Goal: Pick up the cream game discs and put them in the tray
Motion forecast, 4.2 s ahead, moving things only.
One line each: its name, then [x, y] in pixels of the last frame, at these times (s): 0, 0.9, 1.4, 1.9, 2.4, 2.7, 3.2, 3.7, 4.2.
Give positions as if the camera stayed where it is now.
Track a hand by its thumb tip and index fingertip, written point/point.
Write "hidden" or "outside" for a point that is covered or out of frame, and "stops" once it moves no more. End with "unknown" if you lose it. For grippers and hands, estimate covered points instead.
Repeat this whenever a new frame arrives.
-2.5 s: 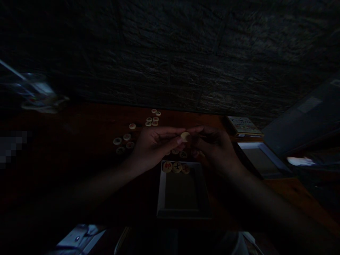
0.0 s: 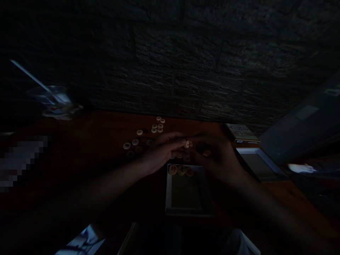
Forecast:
cream disc with red character: [189, 145] [191, 170] stops
cream disc with dark character: hidden hidden hidden [176, 146] [176, 146] [176, 146] [176, 146] [176, 146] [177, 137]
left hand: [189, 140]/[191, 139] [185, 139]/[189, 142] [179, 133]/[183, 136] [152, 98]/[157, 102] [163, 135]/[165, 136] [162, 136]/[166, 136] [170, 141]/[172, 139] [175, 148]/[176, 145] [174, 139]/[179, 135]
right hand: [190, 151]/[186, 142] [196, 174]/[190, 172] [197, 165]/[192, 158] [192, 123]/[188, 123] [191, 129]/[187, 127] [191, 130]/[188, 128] [191, 131]/[187, 132] [189, 133]/[186, 135] [185, 131]/[182, 133]

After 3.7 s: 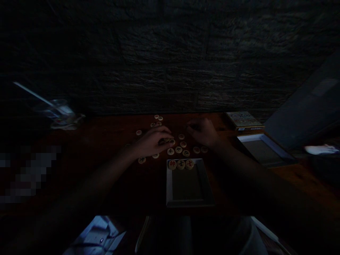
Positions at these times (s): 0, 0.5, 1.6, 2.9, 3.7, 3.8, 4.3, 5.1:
cream disc with dark character: [172, 142] [170, 132] stops
left hand: [173, 144]/[175, 140] [171, 135]/[176, 131] [174, 132]/[173, 126] [178, 139]/[177, 128] [176, 134]/[175, 125] [178, 137]/[176, 126] [175, 130]/[174, 127] [177, 136]/[175, 125]
right hand: [187, 127]/[184, 129] [181, 125]/[179, 128] [172, 130]/[172, 129] [170, 134]/[175, 132] [173, 129]/[173, 131] [171, 131]/[173, 132] [171, 132]/[173, 133] [172, 130]/[173, 130]

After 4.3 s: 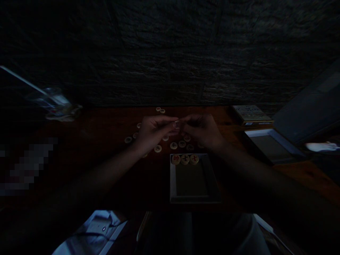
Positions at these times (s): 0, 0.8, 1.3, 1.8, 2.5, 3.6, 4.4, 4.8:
left hand: [180, 123]/[179, 119] [182, 129]/[179, 118] [176, 120]/[176, 115] [179, 121]/[178, 118] [177, 120]/[179, 127] [179, 122]/[180, 127] [178, 122]/[181, 127] [179, 123]/[182, 125]
right hand: [175, 125]/[177, 126] [176, 123]/[177, 123] [177, 125]/[175, 120] [176, 128]/[174, 120] [175, 130]/[172, 118] stops

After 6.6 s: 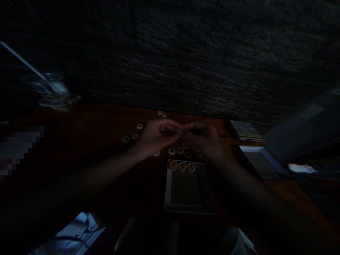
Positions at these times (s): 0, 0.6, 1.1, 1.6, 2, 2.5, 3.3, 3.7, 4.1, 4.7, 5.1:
cream disc with dark character: [180, 130] [181, 129] [181, 131] [179, 128] [182, 130] [178, 126] [180, 129] [181, 132] [194, 133] hidden hidden
left hand: [183, 137]/[182, 129] [182, 129]/[181, 126] [184, 139]/[181, 129] [181, 130]/[180, 124] [182, 129]/[181, 126] [180, 129]/[181, 120] [181, 128]/[178, 121] [181, 130]/[178, 123] [183, 130]/[184, 130] [192, 150]/[194, 149] [192, 150]/[194, 148]
right hand: [179, 132]/[180, 130] [178, 134]/[179, 128] [177, 132]/[178, 132] [179, 132]/[179, 127] [180, 134]/[178, 131] [182, 132]/[177, 125] [178, 135]/[179, 128] [181, 138]/[178, 133] [196, 140]/[193, 135] [209, 174]/[199, 168] [210, 173]/[198, 165]

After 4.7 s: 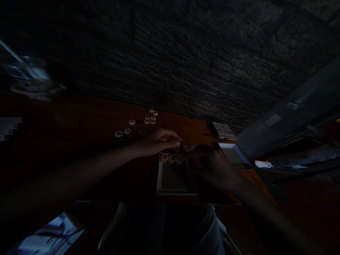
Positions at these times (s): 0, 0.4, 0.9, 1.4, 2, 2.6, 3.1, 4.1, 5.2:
cream game disc: [132, 123] [132, 123] [132, 123] [132, 123] [132, 123] [132, 123] [136, 120] [152, 121] [172, 131]
left hand: [182, 144]/[183, 144] [181, 144]/[183, 143] [181, 144]/[183, 143] [170, 123]/[171, 127] [154, 114]/[156, 119] [143, 105]/[142, 106] [139, 122]/[140, 122] [157, 120]/[155, 118] [175, 130]/[174, 127]
right hand: [194, 164]/[186, 159] [195, 164]/[185, 158] [194, 163]/[186, 162] [194, 135]/[190, 137] [185, 125]/[182, 126] [183, 130]/[181, 134] [184, 131]/[181, 133] [181, 130]/[180, 135] [173, 126]/[172, 133]

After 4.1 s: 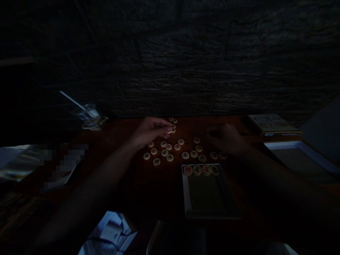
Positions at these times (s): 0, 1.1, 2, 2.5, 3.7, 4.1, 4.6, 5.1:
cream game disc: [170, 130] [192, 138] stops
left hand: [173, 129]/[172, 127] [194, 137]/[193, 133] [193, 137]/[193, 132] [196, 146]/[194, 135] [197, 142]/[195, 136] [195, 138]/[195, 134] [193, 135]/[192, 130] [198, 145]/[195, 134]
right hand: [204, 134]/[205, 139] [190, 133]/[192, 141] [189, 138]/[189, 136] [189, 138]/[190, 139] [190, 136]/[192, 141] [190, 135]/[192, 140] [190, 133]/[190, 138] [189, 138]/[191, 138]

